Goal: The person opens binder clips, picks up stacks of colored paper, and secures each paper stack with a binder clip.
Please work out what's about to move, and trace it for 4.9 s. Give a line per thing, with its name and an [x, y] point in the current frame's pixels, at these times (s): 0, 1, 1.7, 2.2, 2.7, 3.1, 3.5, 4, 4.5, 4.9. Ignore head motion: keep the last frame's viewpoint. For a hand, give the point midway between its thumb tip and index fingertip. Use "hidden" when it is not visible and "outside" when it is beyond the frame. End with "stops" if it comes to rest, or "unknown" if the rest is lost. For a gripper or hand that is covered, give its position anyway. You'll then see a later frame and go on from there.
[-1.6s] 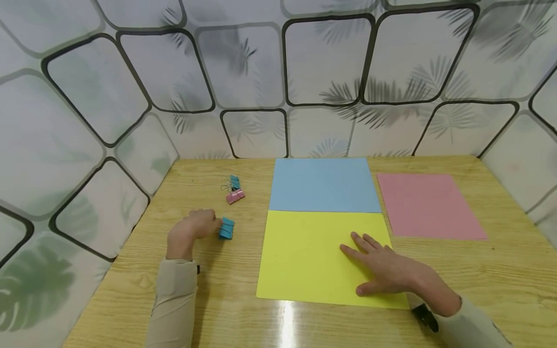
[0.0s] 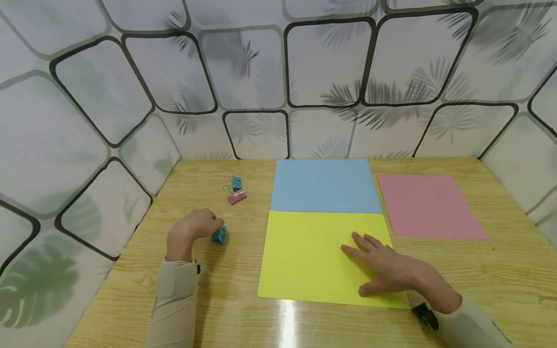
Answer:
large blue binder clip: [219, 235] [213, 178] [220, 174] [215, 170] [210, 171] [218, 173] [216, 169] stops
left hand: [219, 227] [216, 186] [216, 182] [215, 181] [219, 181] [225, 184] [223, 180] stops

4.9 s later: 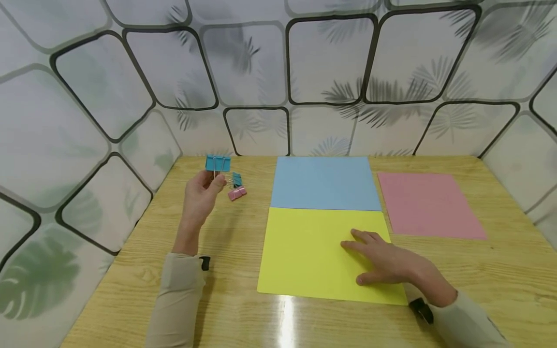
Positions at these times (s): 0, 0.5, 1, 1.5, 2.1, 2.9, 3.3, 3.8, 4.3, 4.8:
yellow paper stack: [330, 253] [330, 253] [330, 253] [330, 253] [330, 253] [328, 254] [328, 252] [328, 254] [328, 249] [328, 240]
right hand: [348, 262] [357, 250] [358, 245] [363, 238] [364, 234] [367, 233] [367, 235] [376, 221] [376, 236] [371, 221]

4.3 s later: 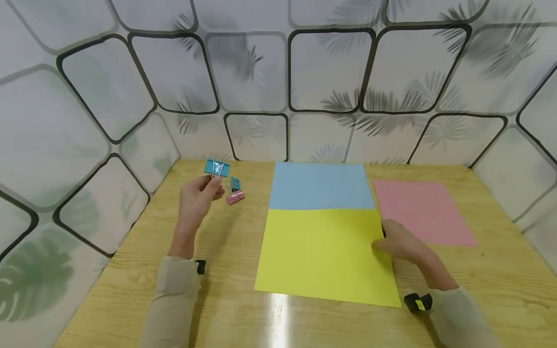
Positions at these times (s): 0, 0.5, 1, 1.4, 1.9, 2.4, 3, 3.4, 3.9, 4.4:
large blue binder clip: [217, 168] [222, 171] [222, 172] [229, 177] [249, 197] [256, 211] [254, 215] [255, 216] [258, 221] [259, 227]
yellow paper stack: [326, 252] [327, 243] [332, 234] [337, 226] [341, 214] [340, 219] [340, 219] [339, 222] [339, 224] [336, 229]
left hand: [221, 178] [223, 179] [223, 179] [230, 184] [244, 205] [247, 220] [241, 224] [240, 224] [244, 228] [250, 233]
right hand: [373, 241] [368, 226] [374, 219] [379, 214] [384, 206] [383, 207] [384, 207] [382, 209] stops

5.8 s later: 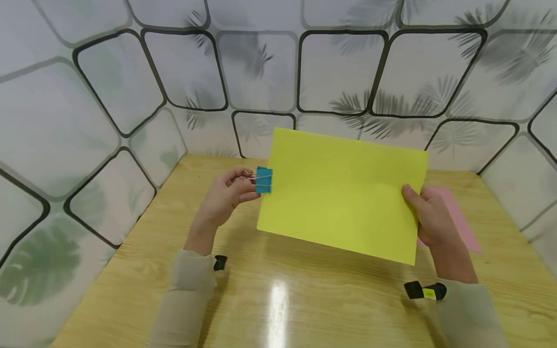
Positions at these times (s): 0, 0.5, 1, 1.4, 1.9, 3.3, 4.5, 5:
large blue binder clip: [264, 180] [260, 172] [251, 167] [254, 166] [258, 165] [265, 166] [261, 166] [259, 168]
yellow paper stack: [343, 192] [343, 183] [338, 167] [344, 163] [349, 162] [348, 163] [339, 167] [334, 174]
left hand: [252, 179] [250, 167] [243, 166] [245, 165] [247, 164] [252, 165] [248, 163] [244, 166]
right hand: [398, 188] [406, 170] [386, 191] [399, 182] [407, 179] [403, 183] [400, 185] [394, 193]

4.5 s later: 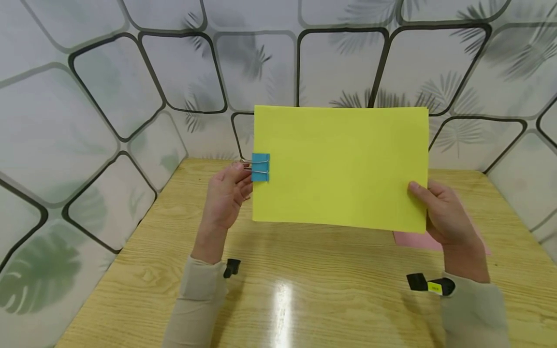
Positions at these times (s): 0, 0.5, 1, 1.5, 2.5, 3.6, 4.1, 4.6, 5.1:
large blue binder clip: [260, 167] [258, 170] [257, 172] [259, 177] [264, 190] [266, 195] [267, 199] [268, 207] [267, 210]
yellow paper stack: [340, 167] [335, 174] [331, 179] [332, 182] [335, 194] [331, 201] [331, 205] [330, 213] [329, 217]
left hand: [247, 165] [243, 167] [243, 167] [246, 171] [250, 189] [253, 194] [256, 197] [256, 204] [257, 203]
right hand: [404, 185] [398, 193] [391, 196] [393, 191] [395, 203] [385, 208] [385, 213] [383, 223] [384, 228]

